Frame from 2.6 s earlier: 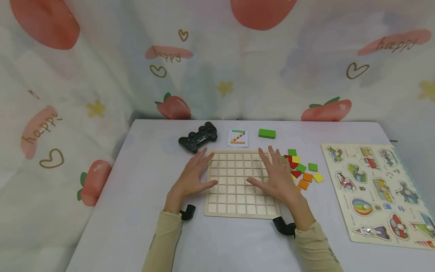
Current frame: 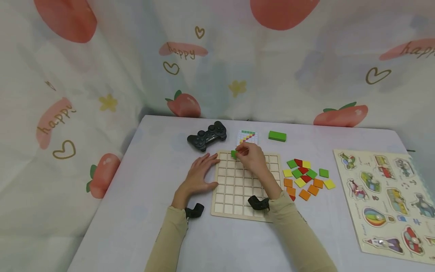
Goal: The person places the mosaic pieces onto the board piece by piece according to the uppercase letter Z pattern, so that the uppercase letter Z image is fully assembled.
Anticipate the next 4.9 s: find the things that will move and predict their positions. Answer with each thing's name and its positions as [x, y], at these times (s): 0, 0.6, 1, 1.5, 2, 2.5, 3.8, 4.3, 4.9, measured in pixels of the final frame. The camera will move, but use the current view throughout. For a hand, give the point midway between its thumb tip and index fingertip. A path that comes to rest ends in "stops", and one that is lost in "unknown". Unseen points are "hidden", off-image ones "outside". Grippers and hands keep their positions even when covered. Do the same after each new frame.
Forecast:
green square tile: [292, 164] [292, 164] [293, 163] [294, 161] [270, 158] [239, 157] stops
green square tile: [296, 173] [296, 173] [296, 173] [296, 173] [296, 173] [296, 173] [296, 172] [295, 173] [257, 158]
right hand: [244, 152] [241, 153] [291, 157] [298, 163] [278, 156] [247, 154] [302, 173] [301, 172] [265, 156]

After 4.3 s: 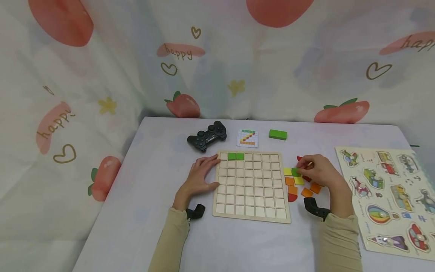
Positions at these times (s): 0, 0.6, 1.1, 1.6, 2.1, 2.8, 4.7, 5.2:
green square tile: [296, 172] [257, 157] [247, 157] stops
green square tile: [325, 171] [325, 171] [325, 171] [325, 171] [325, 171] [317, 155] [257, 157] [257, 157]
right hand: [302, 170] [265, 155] [256, 155] [291, 154] [331, 167] [322, 155] [324, 163] [319, 171]

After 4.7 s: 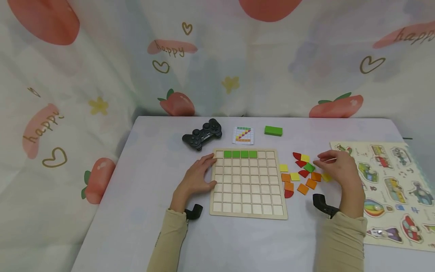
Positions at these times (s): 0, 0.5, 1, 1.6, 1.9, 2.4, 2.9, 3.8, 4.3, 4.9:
green square tile: [309, 167] [308, 166] [292, 154] [261, 155] stops
red quarter-circle tile: [296, 156] [296, 156] [296, 156] [296, 156] [296, 156] [296, 155] [296, 155] [264, 162] stops
right hand: [320, 159] [315, 167] [300, 154] [271, 152] [269, 153] [292, 148] [305, 156] [273, 157] [272, 157] [306, 165]

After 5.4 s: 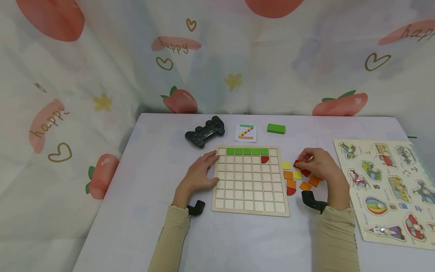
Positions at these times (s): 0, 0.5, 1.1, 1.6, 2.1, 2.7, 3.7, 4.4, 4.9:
red quarter-circle tile: [297, 164] [258, 167] stops
red quarter-circle tile: [306, 172] [306, 172] [306, 172] [306, 172] [306, 172] [306, 172] [304, 171] [300, 168] [281, 164]
right hand: [302, 163] [267, 166] [274, 159] [292, 152] [308, 154] [305, 153] [310, 169] [306, 169] [289, 162]

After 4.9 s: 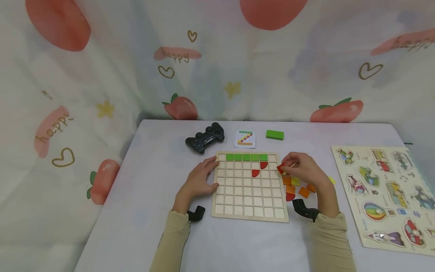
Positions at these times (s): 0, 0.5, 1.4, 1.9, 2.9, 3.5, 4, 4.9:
red quarter-circle tile: [280, 168] [247, 181] stops
red quarter-circle tile: [290, 196] [290, 196] [290, 196] [294, 179] [295, 171] [264, 174] [237, 190] [238, 189]
yellow square tile: [285, 166] [285, 166] [285, 166] [285, 166] [285, 166] [285, 166] [285, 166] [285, 157]
yellow square tile: [296, 181] [296, 181] [296, 181] [301, 167] [302, 158] stops
orange square tile: [287, 181] [287, 181] [287, 181] [289, 169] [286, 167] stops
orange square tile: [290, 190] [290, 190] [290, 190] [298, 173] [295, 161] stops
right hand: [288, 167] [258, 178] [303, 183] [307, 175] [301, 175] [272, 173] [246, 187] [289, 156]

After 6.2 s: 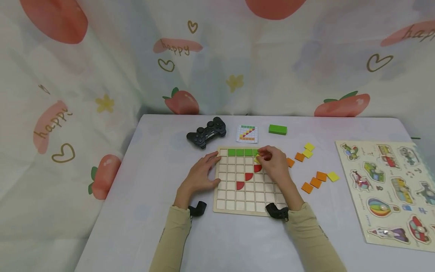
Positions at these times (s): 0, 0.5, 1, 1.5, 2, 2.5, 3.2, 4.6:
yellow square tile: [309, 147] [309, 147] [309, 147] [295, 150] [246, 168] stops
yellow square tile: [307, 153] [307, 153] [307, 153] [307, 153] [307, 153] [307, 153] [307, 153] [279, 155]
right hand: [266, 154] [268, 154] [316, 146] [302, 146] [254, 164] [254, 164] [252, 165] [284, 156]

